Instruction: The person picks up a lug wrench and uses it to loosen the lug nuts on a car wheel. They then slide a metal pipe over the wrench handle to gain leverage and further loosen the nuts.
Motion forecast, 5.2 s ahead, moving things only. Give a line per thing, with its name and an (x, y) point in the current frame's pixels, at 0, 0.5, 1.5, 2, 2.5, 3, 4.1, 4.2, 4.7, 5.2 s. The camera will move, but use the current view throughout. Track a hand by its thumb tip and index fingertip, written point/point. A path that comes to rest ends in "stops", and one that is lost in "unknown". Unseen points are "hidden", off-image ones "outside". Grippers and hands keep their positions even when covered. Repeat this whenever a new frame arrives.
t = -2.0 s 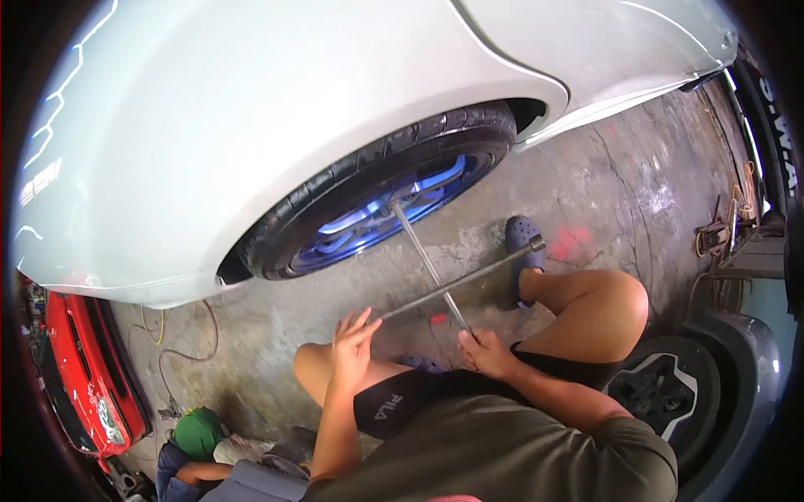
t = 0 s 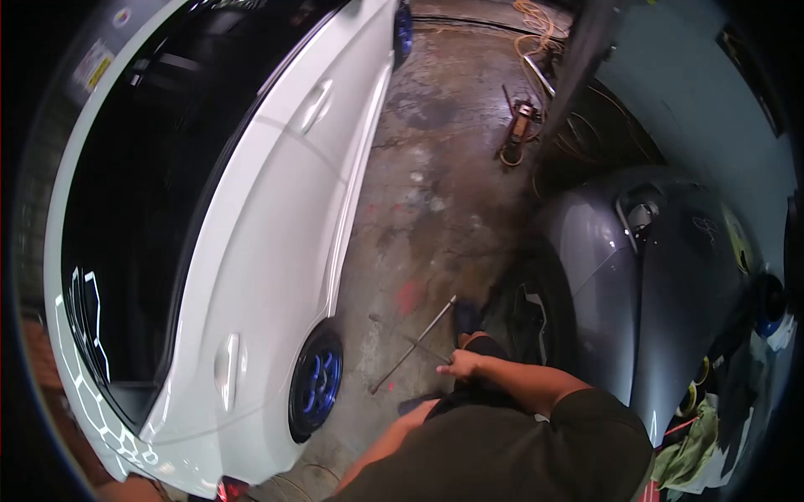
metal cross lug wrench: (416, 343) (496, 179) (478, 27) outside outside (447, 8) (434, 25) stops
left hand: (443, 407)/(450, 400) (451, 254)/(453, 258) (466, 28)/(461, 38) outside/(453, 1) outside (443, 6)/(439, 10) (438, 35)/(437, 38) stops
right hand: (436, 371)/(459, 375) (507, 220)/(527, 233) (517, 14)/(523, 15) outside outside (450, 5)/(455, 8) (429, 13)/(431, 13) (428, 13)/(431, 14) (427, 18)/(430, 19) (429, 22)/(430, 23)

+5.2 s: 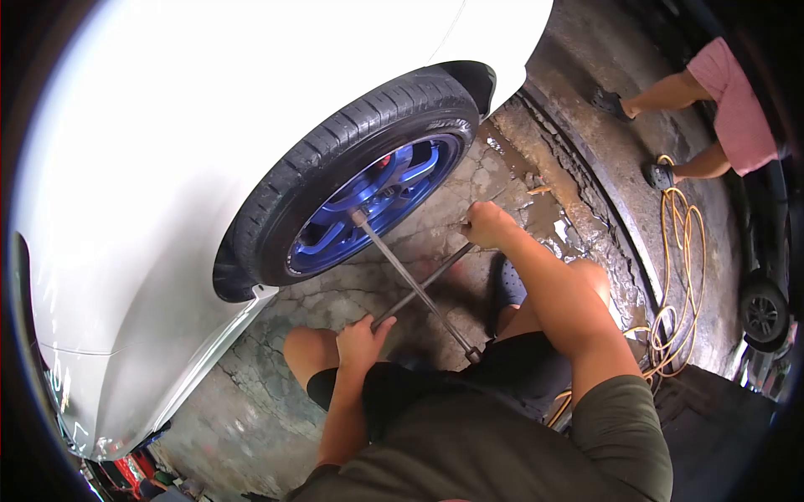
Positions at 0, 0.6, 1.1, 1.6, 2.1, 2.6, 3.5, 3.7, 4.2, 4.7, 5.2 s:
metal cross lug wrench: (418, 290) (421, 289) (420, 288) (414, 286) (428, 272) (432, 280) (423, 274) (454, 254) (459, 221) (465, 229) (453, 224)
left hand: (393, 319)/(372, 330) (399, 321)/(373, 336) (400, 305)/(384, 315) (397, 297)/(383, 307) (397, 306)/(382, 312) (393, 308)/(391, 303) (397, 308)/(390, 301) (402, 303)/(392, 303) (405, 286)/(394, 286) (399, 294)/(394, 293) (393, 302)/(383, 295)
right hand: (463, 231)/(475, 224) (460, 235)/(469, 229) (459, 215)/(475, 223) (446, 199)/(467, 222) (458, 169)/(467, 214) (463, 202)/(471, 210) (459, 205)/(464, 216) (489, 245)/(511, 223) (444, 249)/(462, 230) (486, 234)/(500, 213) (468, 245)/(479, 221)

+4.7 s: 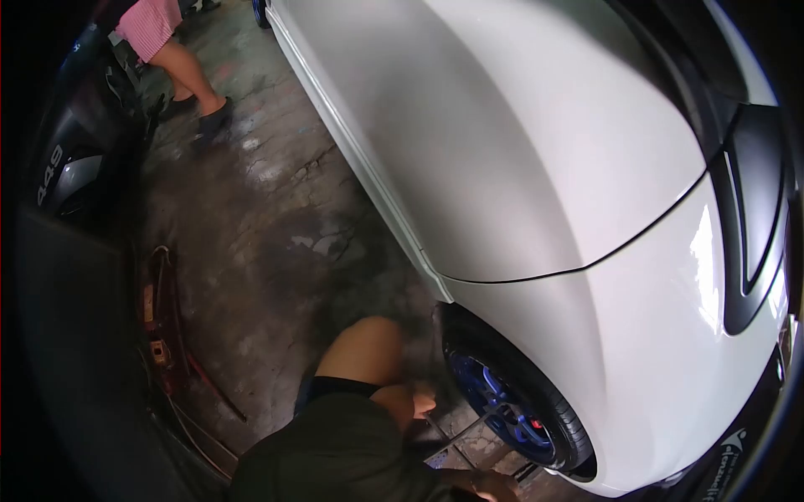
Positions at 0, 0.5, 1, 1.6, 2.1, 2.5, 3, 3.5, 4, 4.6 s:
long silver metal pipe: hidden hidden (218, 477) (218, 477) (218, 477) (218, 477) (250, 480) (291, 501) outside outside
left hand: (424, 417)/(422, 409) (422, 416)/(425, 406) outside outside outside outside (290, 491)/(283, 498) outside outside outside
right hand: (468, 478)/(477, 481) (468, 473)/(480, 475) outside outside outside outside outside outside outside unknown

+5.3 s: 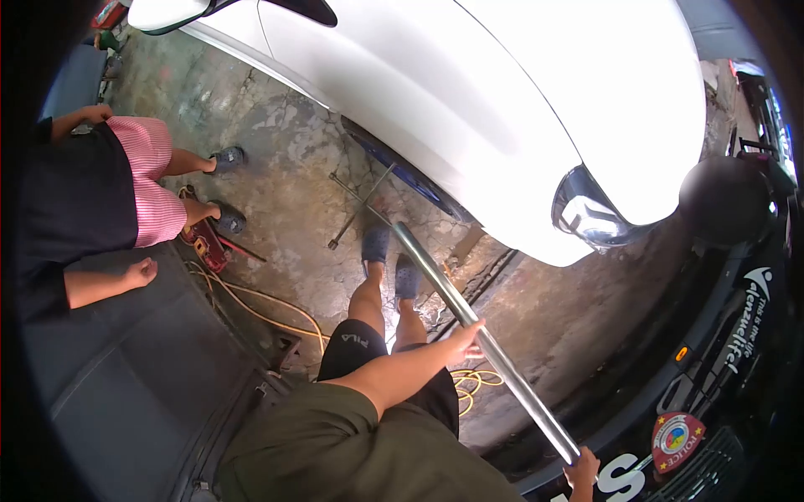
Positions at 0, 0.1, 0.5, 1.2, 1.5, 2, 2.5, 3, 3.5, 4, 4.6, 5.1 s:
long silver metal pipe: (480, 331) (474, 319) (475, 295) (501, 326) (503, 326) (499, 324) (497, 320) (491, 321) (479, 322) (458, 319) (433, 316) (410, 308)
left hand: (484, 321)/(483, 330) (477, 305)/(477, 315) (469, 273)/(463, 284) (472, 282)/(456, 281) (477, 280)/(435, 284) (472, 281)/(430, 283) (470, 280)/(429, 282) (467, 278)/(425, 281) (461, 272)/(419, 277) (453, 270)/(417, 274) (443, 264)/(404, 272) (436, 257)/(399, 264)
right hand: (566, 467)/(578, 456) (572, 453)/(586, 441) (573, 406)/(585, 392) (591, 422)/(590, 417) (598, 421)/(597, 412) (606, 433)/(602, 421) (606, 439)/(606, 424) (612, 456)/(612, 437) (617, 479)/(619, 458) (613, 495)/(618, 476) outside outside

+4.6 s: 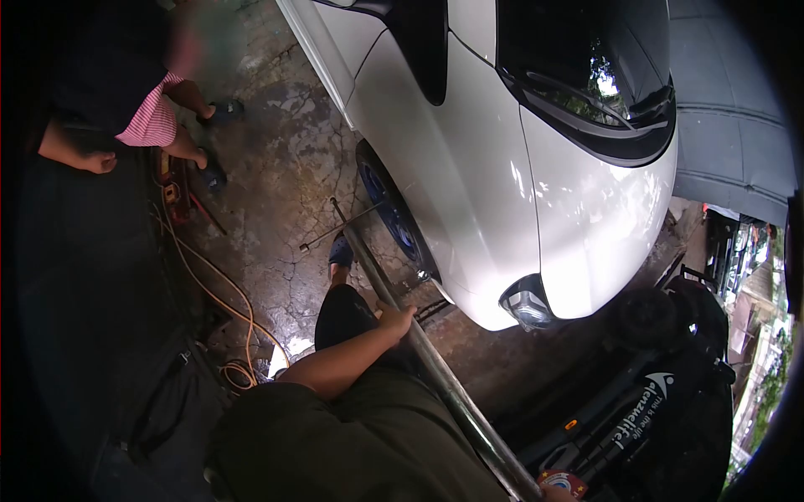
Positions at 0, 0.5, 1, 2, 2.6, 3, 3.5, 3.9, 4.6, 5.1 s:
long silver metal pipe: (423, 349) (418, 342) (422, 352) (410, 414) (227, 313) (224, 301) (213, 296) (213, 296) (213, 296) hidden
left hand: (414, 307)/(377, 301) (411, 301)/(375, 294) (413, 307)/(386, 302) (390, 389)/(391, 387) (280, 401)/(267, 398) (281, 389)/(270, 383) (287, 390)/(275, 383) (275, 370)/(271, 367) (339, 201)/(337, 201) (342, 201)/(339, 206)
right hand: outside/(525, 495) outside/(530, 500) outside (496, 484)/(501, 472) (282, 372)/(285, 362) (264, 365)/(271, 353) (274, 336)/(275, 334) (338, 353)/(347, 352) (367, 249)/(357, 255) (376, 245)/(361, 256)

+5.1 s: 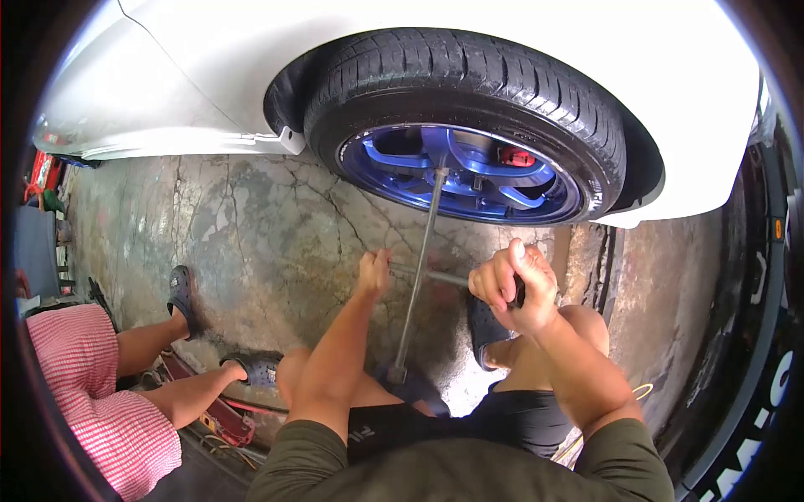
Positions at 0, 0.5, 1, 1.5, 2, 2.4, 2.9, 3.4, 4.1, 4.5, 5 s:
metal cross lug wrench: (421, 272) (420, 272) (421, 268) (421, 272) (421, 270) (418, 269) (422, 269) (420, 267) (416, 265) (398, 319) (421, 282)
left hand: (384, 249)/(389, 259) (396, 243)/(392, 260) (413, 249)/(419, 259) (368, 216)/(393, 220) (387, 213)/(383, 265) (354, 217)/(359, 237) (421, 260)/(442, 262) (417, 258)/(421, 280) (418, 258)/(430, 275) (394, 307)/(409, 318) (414, 272)/(430, 285)
right hand: (524, 237)/(516, 295) (493, 265)/(523, 302) (402, 240)/(443, 286) (446, 221)/(433, 231) (428, 253)/(432, 279) (471, 302)/(485, 299) (317, 313)/(322, 276) (430, 263)/(429, 266) (439, 244)/(426, 265) (475, 232)/(450, 256) (453, 280)/(469, 301)

